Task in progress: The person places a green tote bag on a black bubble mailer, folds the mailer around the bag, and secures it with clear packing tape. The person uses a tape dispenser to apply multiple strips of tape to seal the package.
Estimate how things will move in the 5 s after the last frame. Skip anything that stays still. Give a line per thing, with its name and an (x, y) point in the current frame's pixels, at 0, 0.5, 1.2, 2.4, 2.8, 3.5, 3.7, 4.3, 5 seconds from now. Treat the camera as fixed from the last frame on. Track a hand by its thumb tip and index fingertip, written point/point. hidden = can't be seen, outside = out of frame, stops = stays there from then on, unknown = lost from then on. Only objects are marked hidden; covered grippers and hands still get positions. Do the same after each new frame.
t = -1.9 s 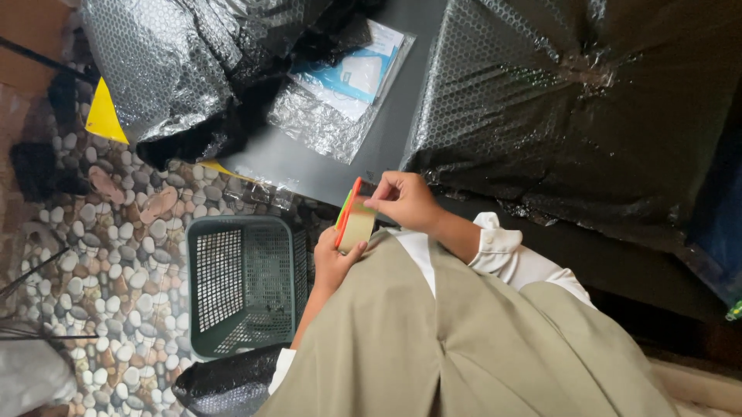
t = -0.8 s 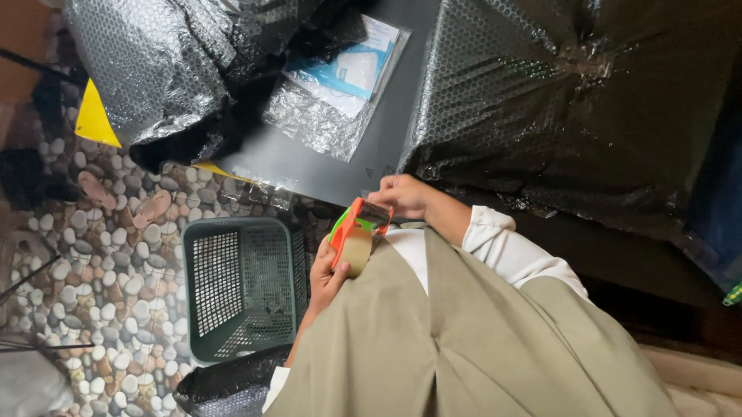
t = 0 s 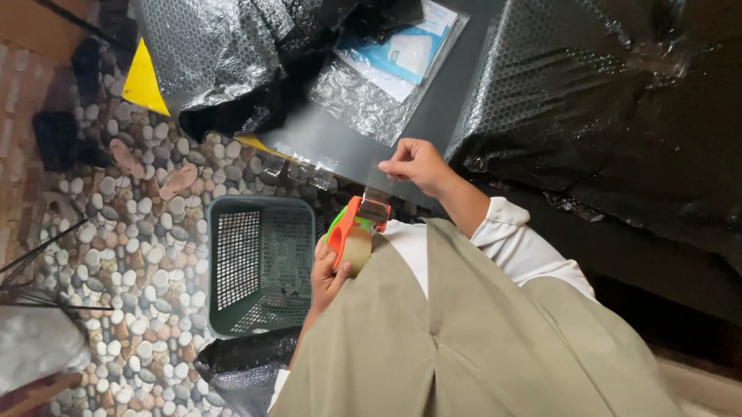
orange and green tape dispenser: (354, 234) (343, 242) (287, 243) (381, 206) (401, 202) (408, 208) (413, 208) (409, 213) (371, 240)
clear tape strip: (378, 182) (362, 185) (346, 188) hidden hidden hidden hidden hidden hidden
clear tape strip: hidden hidden hidden hidden hidden hidden hidden (446, 164) (395, 201)
left hand: (349, 264)/(346, 268) (339, 275)/(334, 275) (282, 268)/(280, 252) (378, 234)/(374, 234) (409, 233)/(392, 232) (419, 241)/(396, 236) (422, 237)/(401, 234) (404, 239)/(389, 240) (375, 270)/(359, 264)
right hand: (378, 167)/(393, 166) (369, 207)/(380, 208) (346, 176)/(356, 173) (412, 188)/(417, 184) (438, 190)/(444, 192) (437, 199)/(446, 192) (442, 200)/(449, 195) (451, 156)/(461, 155) (397, 204)/(398, 199)

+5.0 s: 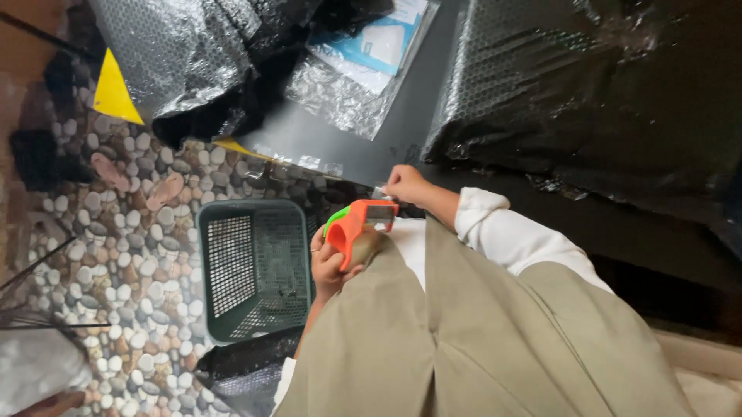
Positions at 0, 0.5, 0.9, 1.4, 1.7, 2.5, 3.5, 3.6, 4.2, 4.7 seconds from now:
orange and green tape dispenser: (357, 233) (294, 236) (306, 229) (332, 204) (357, 193) (401, 183) (392, 211) (387, 214) (280, 220) (296, 198)
clear tape strip: (380, 192) (357, 191) (357, 184) hidden hidden hidden hidden hidden (357, 182) hidden
left hand: (364, 263)/(348, 258) (298, 262)/(296, 252) (305, 254)/(302, 243) (334, 231)/(329, 232) (367, 222)/(350, 226) (406, 218)/(382, 214) (393, 239)/(379, 234) (388, 242)/(373, 237) (286, 243)/(282, 231) (300, 216)/(286, 205)
right hand: (383, 195)/(383, 190) (357, 181)/(364, 176) (357, 179)/(375, 155) (352, 186)/(354, 172) (387, 175)/(391, 173) (440, 175)/(445, 169) (409, 192)/(414, 190) (404, 195)/(408, 192) (380, 189)/(388, 183) (386, 187)/(397, 177)

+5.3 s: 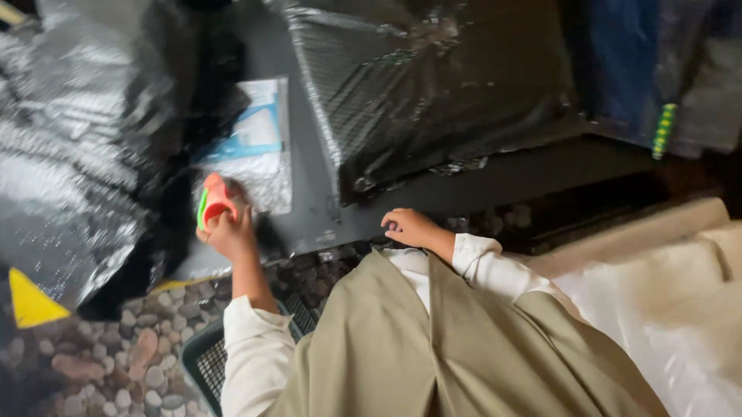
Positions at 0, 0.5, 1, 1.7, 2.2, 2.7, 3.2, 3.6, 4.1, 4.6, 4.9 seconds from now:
orange and green tape dispenser: (217, 204) (240, 206) stops
black bubble mailer package: (432, 64) (432, 64) (430, 60) (432, 58) (442, 47) (435, 46) (432, 50) (432, 47) (433, 45) (443, 47) (449, 45)
clear tape strip: hidden hidden hidden hidden hidden hidden hidden hidden (213, 292) (210, 285) (210, 271)
left hand: (249, 206)/(232, 211) (369, 177)/(363, 165) (442, 184)/(439, 146) (430, 164)/(427, 149) (462, 138)/(463, 118) (451, 122)/(447, 122) (451, 119)/(449, 116) (321, 206)/(325, 202) (225, 298)/(233, 301) (209, 293)/(207, 296) (212, 283)/(215, 285)
right hand: (387, 234)/(383, 225) (468, 148)/(459, 145) (472, 178)/(456, 139) (472, 130)/(477, 129) (475, 119)/(475, 123) (471, 119)/(476, 115) (461, 149)/(458, 119) (462, 156)/(455, 120) (463, 151)/(458, 120) (468, 149)/(463, 120) (471, 149)/(462, 120)

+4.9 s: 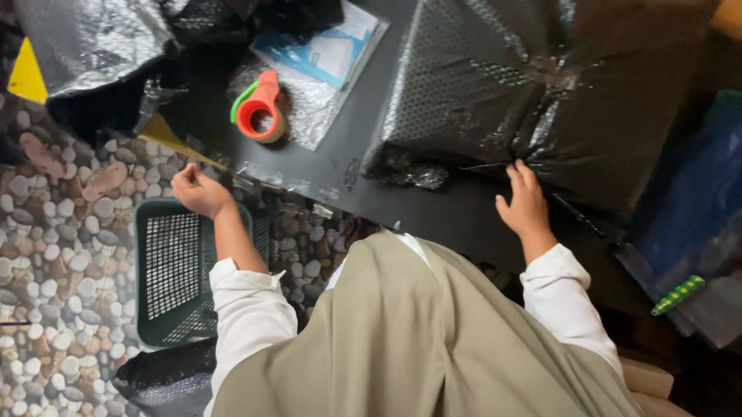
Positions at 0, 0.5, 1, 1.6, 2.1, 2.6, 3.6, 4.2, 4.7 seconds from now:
black bubble mailer package: (547, 90) (541, 87) (535, 93) (541, 81) (545, 84) (538, 79) (538, 93) (531, 93) (531, 94)
clear tape strip: (195, 153) (212, 180) (430, 181) (503, 155) (508, 151) (499, 147) hidden hidden hidden
left hand: (190, 164)/(192, 169) (198, 191)/(199, 194) (428, 184)/(430, 179) (496, 155)/(504, 150) (501, 154)/(517, 140) (417, 131)/(414, 116) (390, 181)/(373, 177) (395, 190)/(398, 172) (398, 181)/(401, 176)
right hand: (499, 198)/(509, 167) (498, 199)/(506, 167) (514, 192)/(508, 166) (523, 191)/(523, 161) (505, 170)/(511, 157) (494, 173)/(504, 147) (418, 209)/(417, 179) (411, 200)/(414, 189) (432, 202)/(424, 188)

